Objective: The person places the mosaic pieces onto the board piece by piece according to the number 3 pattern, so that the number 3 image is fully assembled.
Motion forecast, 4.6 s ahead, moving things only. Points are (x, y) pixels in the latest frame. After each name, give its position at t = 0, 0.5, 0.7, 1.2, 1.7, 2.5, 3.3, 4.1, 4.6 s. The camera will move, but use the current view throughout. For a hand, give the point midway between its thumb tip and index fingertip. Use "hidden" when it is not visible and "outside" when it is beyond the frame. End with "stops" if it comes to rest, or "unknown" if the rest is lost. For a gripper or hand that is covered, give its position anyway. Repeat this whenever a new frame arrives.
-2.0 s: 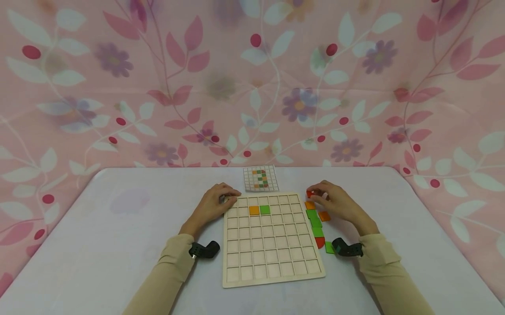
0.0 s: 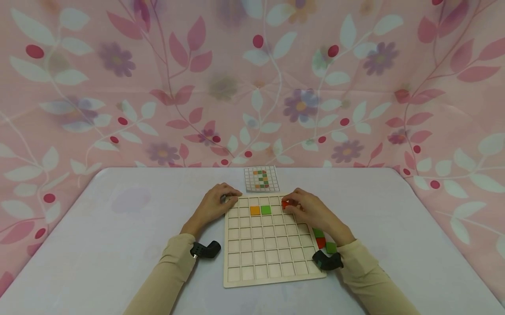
red quarter-circle tile: (285, 204) (283, 206) (283, 206) (281, 207) (280, 208) (280, 209) stops

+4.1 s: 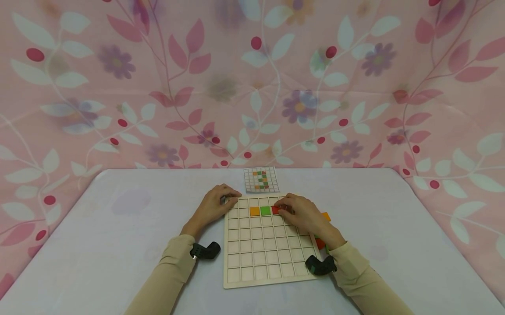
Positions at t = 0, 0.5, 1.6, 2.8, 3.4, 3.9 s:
right hand: (274, 211) (274, 211) (280, 207) (316, 222) (325, 241) (329, 255)

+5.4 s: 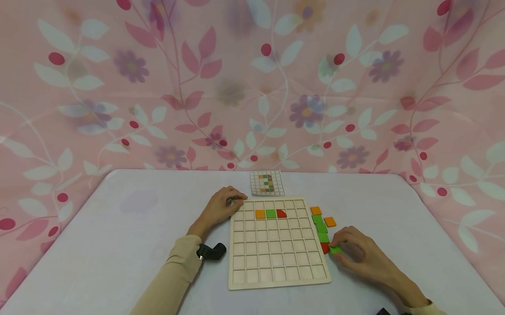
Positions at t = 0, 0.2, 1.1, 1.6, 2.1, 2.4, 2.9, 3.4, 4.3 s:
green square tile: (335, 249) (333, 248) (321, 238) (317, 232) (311, 228) (308, 225) (303, 221) (298, 216) (292, 217)
right hand: (333, 255) (332, 252) (318, 243) (313, 236) (309, 232) (306, 229) (301, 226) (296, 221) (290, 221)

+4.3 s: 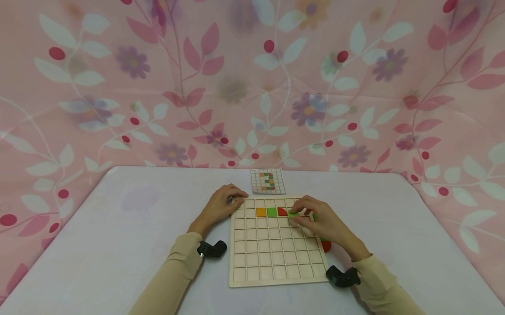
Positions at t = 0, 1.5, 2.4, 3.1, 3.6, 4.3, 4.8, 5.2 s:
green square tile: (293, 215) (285, 222) (284, 223) (284, 222) (283, 222) stops
right hand: (291, 220) (282, 226) (282, 226) (282, 226) (282, 226) (284, 223) (288, 218) (294, 213)

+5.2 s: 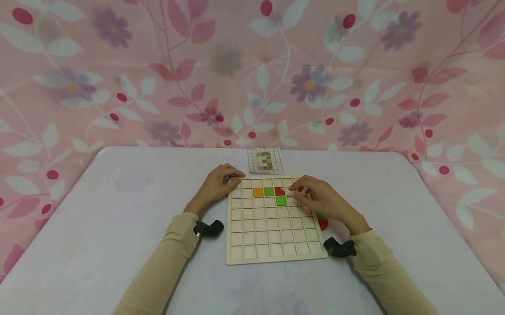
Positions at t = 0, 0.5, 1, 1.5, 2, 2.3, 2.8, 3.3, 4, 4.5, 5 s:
orange square tile: (329, 201) (329, 201) (329, 201) (329, 201) (328, 200) (328, 199) (328, 201) (328, 200) (328, 197) (326, 195) (320, 195)
right hand: (292, 196) (309, 189) (317, 190) (324, 194) (327, 198) (326, 201) (327, 202) (326, 202) (327, 199) (324, 197) (318, 198)

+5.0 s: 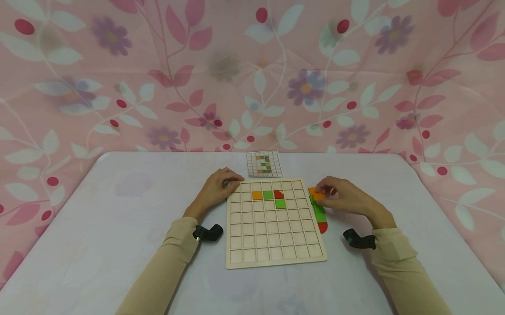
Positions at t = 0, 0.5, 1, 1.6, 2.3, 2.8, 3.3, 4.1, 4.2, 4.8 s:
orange square tile: (319, 197) (313, 197) (309, 196) (304, 198) (299, 204) (295, 208) (289, 212) (284, 214) stops
right hand: (317, 200) (311, 201) (307, 201) (303, 204) (297, 208) (291, 213) (287, 216) (282, 218) stops

